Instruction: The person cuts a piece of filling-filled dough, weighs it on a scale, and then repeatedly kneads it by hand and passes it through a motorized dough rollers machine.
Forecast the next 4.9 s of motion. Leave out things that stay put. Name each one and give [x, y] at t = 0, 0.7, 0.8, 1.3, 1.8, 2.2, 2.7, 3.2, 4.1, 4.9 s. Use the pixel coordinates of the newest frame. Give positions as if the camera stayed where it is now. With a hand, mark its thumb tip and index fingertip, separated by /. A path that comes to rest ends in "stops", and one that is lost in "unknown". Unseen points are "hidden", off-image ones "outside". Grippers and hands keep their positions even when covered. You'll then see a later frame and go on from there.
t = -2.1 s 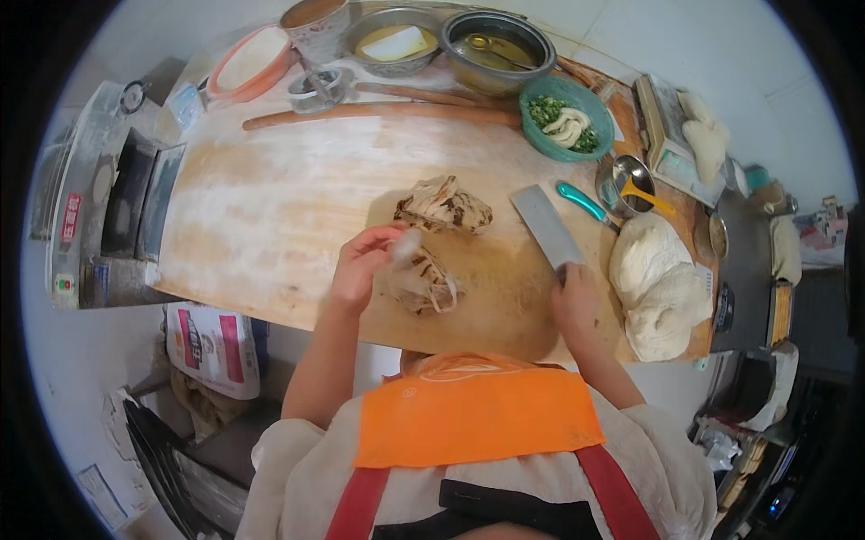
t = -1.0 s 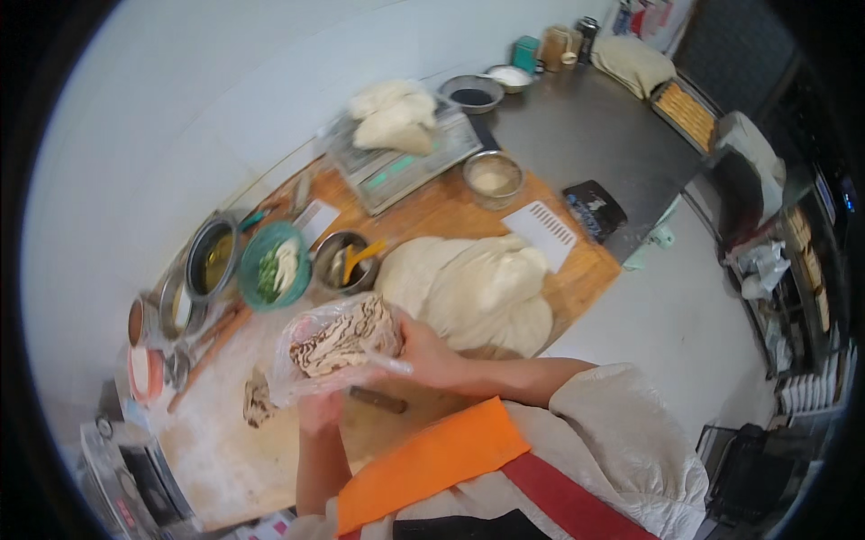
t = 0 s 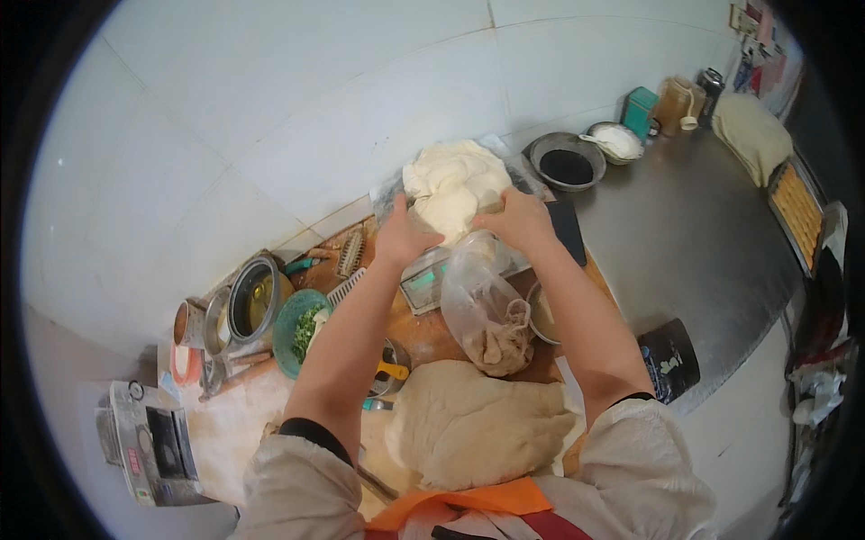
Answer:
cleaver with wooden handle: [370, 478] [370, 478] [370, 478] [370, 478] [370, 478] [370, 478] [327, 443] [259, 439] [268, 433] [284, 432]
clear plastic bag of marbled dough: [489, 313] [475, 329] [478, 331] [492, 340] [479, 367] [505, 312] [491, 322] stops
portion of white dough: [457, 186] [436, 184] [440, 183] [446, 182] [438, 195] stops
small piece of white dough: hidden hidden hidden [436, 306] [498, 472] [490, 450] hidden hidden hidden hidden
left hand: [437, 236]/[402, 195] [453, 249]/[427, 225] [451, 234]/[430, 211] [435, 320]/[444, 285] [495, 493]/[508, 472] [495, 476]/[495, 435] [287, 445]/[271, 439] [294, 446]/[276, 438] [298, 450]/[282, 444] [298, 452]/[298, 452]
right hand: [482, 226]/[499, 199] [452, 206]/[454, 195] [428, 221]/[427, 209] [417, 230]/[419, 200] [460, 380]/[452, 351] [509, 334]/[493, 330] [382, 483]/[376, 461] [311, 453]/[312, 439] [317, 434]/[316, 428] [332, 427]/[335, 425]

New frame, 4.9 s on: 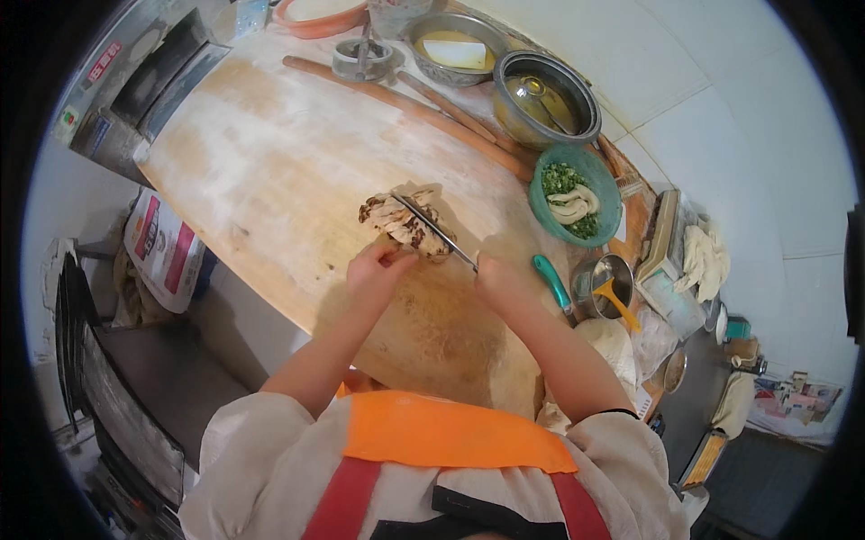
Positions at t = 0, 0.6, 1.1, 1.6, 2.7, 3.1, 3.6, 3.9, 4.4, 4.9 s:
cleaver with wooden handle: [428, 225] [425, 225] [412, 218] [419, 227] [408, 239] [414, 234] [405, 228] [392, 217] [487, 344] [486, 347]
brown-streaked filled dough: [406, 224] [410, 212] [410, 212] [411, 210] [409, 209] [409, 210] [412, 206] [409, 205] [416, 208] [416, 208]
left hand: [409, 257]/[397, 252] [255, 372]/[251, 361] [366, 259]/[371, 243] [401, 247]/[403, 230] [394, 246]/[396, 233] [394, 239]/[394, 225] [387, 235]/[388, 222] [379, 235]/[380, 224] [398, 284]/[402, 263] [640, 305]/[664, 279]
right hand: [482, 272]/[481, 271] [484, 283]/[490, 278] [480, 275]/[483, 270] [488, 285]/[488, 280] [481, 294]/[483, 289] [476, 286]/[478, 278] [467, 285]/[468, 280] [447, 267]/[449, 260] [506, 399]/[510, 389] [678, 270]/[676, 266]

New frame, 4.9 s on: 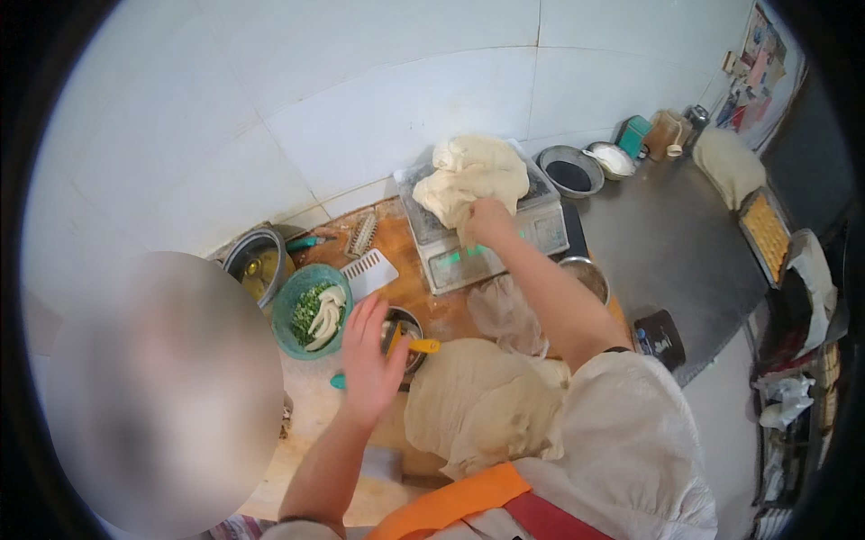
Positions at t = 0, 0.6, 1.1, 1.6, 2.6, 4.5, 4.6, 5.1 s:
brown-streaked filled dough: [285, 416] [285, 416] [285, 416] [285, 416] [285, 416] [399, 247] [409, 245] [454, 207]
left hand: [402, 340]/[383, 303] [437, 215]/[430, 199] [515, 447]/[525, 390] [326, 450]/[325, 441] [332, 453]/[337, 448] [383, 245]/[391, 242] [399, 241]/[402, 240] [418, 236]/[426, 230]
right hand: [472, 220]/[471, 216] [454, 207]/[442, 195] [462, 204]/[450, 189] [299, 391]/[300, 379] [476, 207]/[456, 186] [474, 212]/[474, 186] [465, 231]/[467, 195] [499, 197]/[491, 172]

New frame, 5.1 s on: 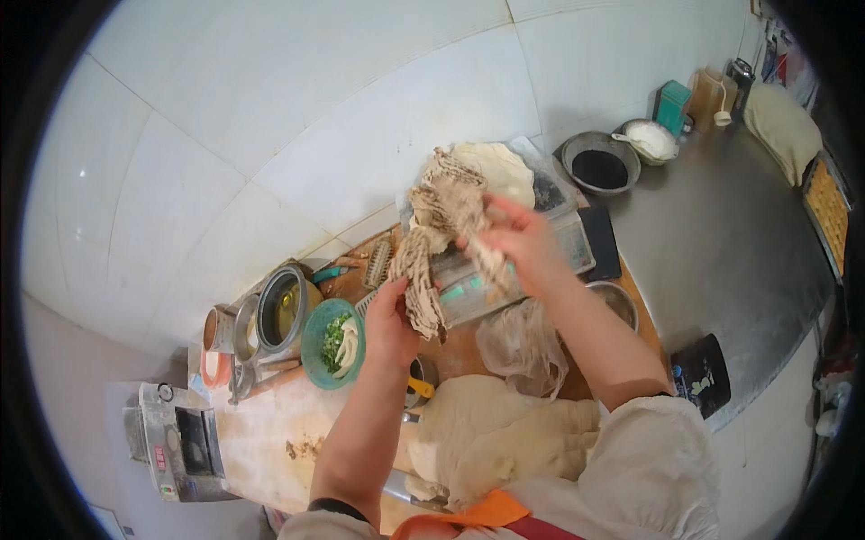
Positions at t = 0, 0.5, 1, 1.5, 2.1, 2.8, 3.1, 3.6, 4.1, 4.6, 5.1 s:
brown-streaked filled dough: [439, 243] [458, 191] [458, 191] [458, 191] [458, 191] [458, 191] [458, 191] [458, 191] [458, 191] [458, 191] [465, 188]
portion of white dough: [489, 178] [489, 178] [489, 178] [489, 178] [484, 202] [476, 213] [476, 213] [479, 201] [472, 207] [472, 207] [484, 204]
left hand: [401, 280]/[414, 270] [418, 158]/[399, 138] [427, 263]/[408, 242] [500, 353]/[479, 307] [487, 259]/[488, 212] [473, 284]/[480, 260] [476, 325]/[482, 303] [494, 259]/[515, 221] [454, 311]/[442, 277] [479, 340]/[461, 303] [439, 238]/[422, 223]
right hand: [484, 229]/[479, 194] [512, 131]/[509, 121] [520, 254]/[525, 249] [489, 239]/[510, 195] [517, 259]/[520, 252] [505, 499]/[504, 475] [507, 409]/[517, 397] [513, 233]/[517, 237] [520, 418]/[517, 404] [530, 384]/[531, 375] [516, 153]/[526, 164]

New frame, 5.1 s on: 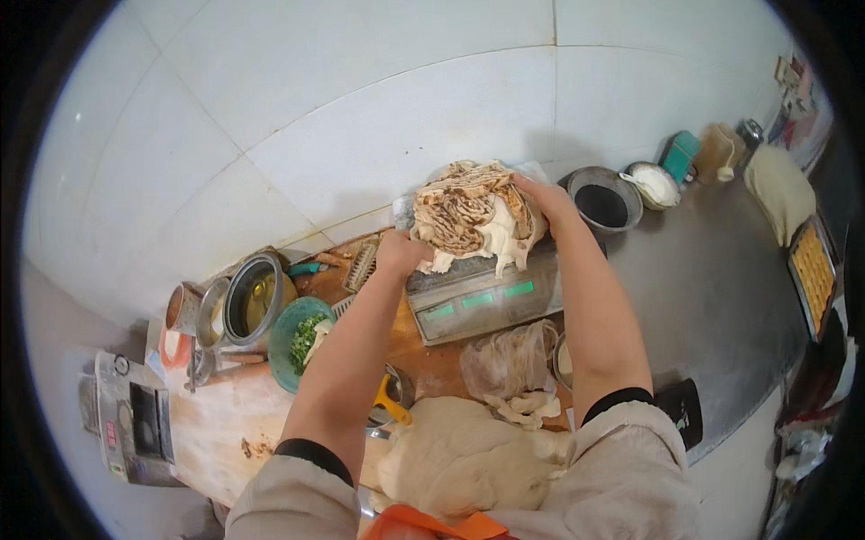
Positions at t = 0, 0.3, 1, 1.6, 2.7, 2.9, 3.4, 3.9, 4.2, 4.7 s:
brown-streaked filled dough: [464, 208] [474, 234] [222, 450] [233, 461] hidden hidden hidden hidden hidden [246, 489]
portion of white dough: [480, 227] [472, 247] [240, 456] [250, 459] [273, 471] [263, 458] [269, 454] [279, 454] [277, 455] [263, 440]
left hand: [428, 256]/[410, 237] [421, 275]/[419, 249] [208, 479]/[201, 455] [259, 495]/[247, 475] [242, 477]/[237, 464] [235, 461]/[233, 448] [272, 465]/[243, 443] [262, 464]/[236, 444] [257, 469]/[238, 461] [222, 458]/[222, 447]
right hand: [519, 180]/[525, 192] [531, 211]/[526, 199] [269, 429]/[263, 411] [242, 454]/[250, 436] [274, 504]/[269, 501] [258, 496]/[252, 485] [257, 452]/[254, 438] [430, 488]/[429, 470] [409, 479]/[413, 450] [261, 470]/[258, 442]

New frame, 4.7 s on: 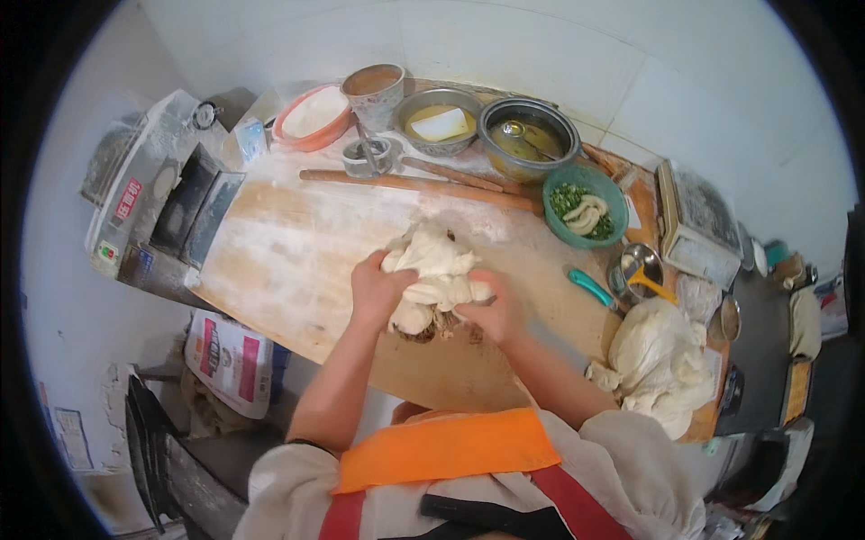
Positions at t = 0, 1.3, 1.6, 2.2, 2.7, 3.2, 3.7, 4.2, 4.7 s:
brown-streaked filled dough: [430, 328] [447, 330] [433, 332] [411, 337] [415, 321] hidden hidden hidden [365, 318]
portion of white dough: [432, 273] [452, 288] [445, 290] [438, 287] [424, 275] [422, 307] [421, 290] [417, 280] [342, 283]
left hand: [411, 273]/[402, 259] [435, 314]/[421, 261] [444, 323]/[448, 278] [444, 283]/[450, 264] [417, 256]/[417, 244] [392, 297]/[391, 276] [378, 254]/[383, 248] [373, 260]/[357, 251] [295, 271]/[292, 249]
right hand: [458, 307]/[470, 272] [482, 319]/[485, 285] [451, 349]/[456, 322] [426, 315]/[423, 295] [422, 286]/[416, 258] [396, 329]/[393, 297] [380, 286]/[383, 260] [393, 279]/[395, 251] [493, 275]/[491, 268]

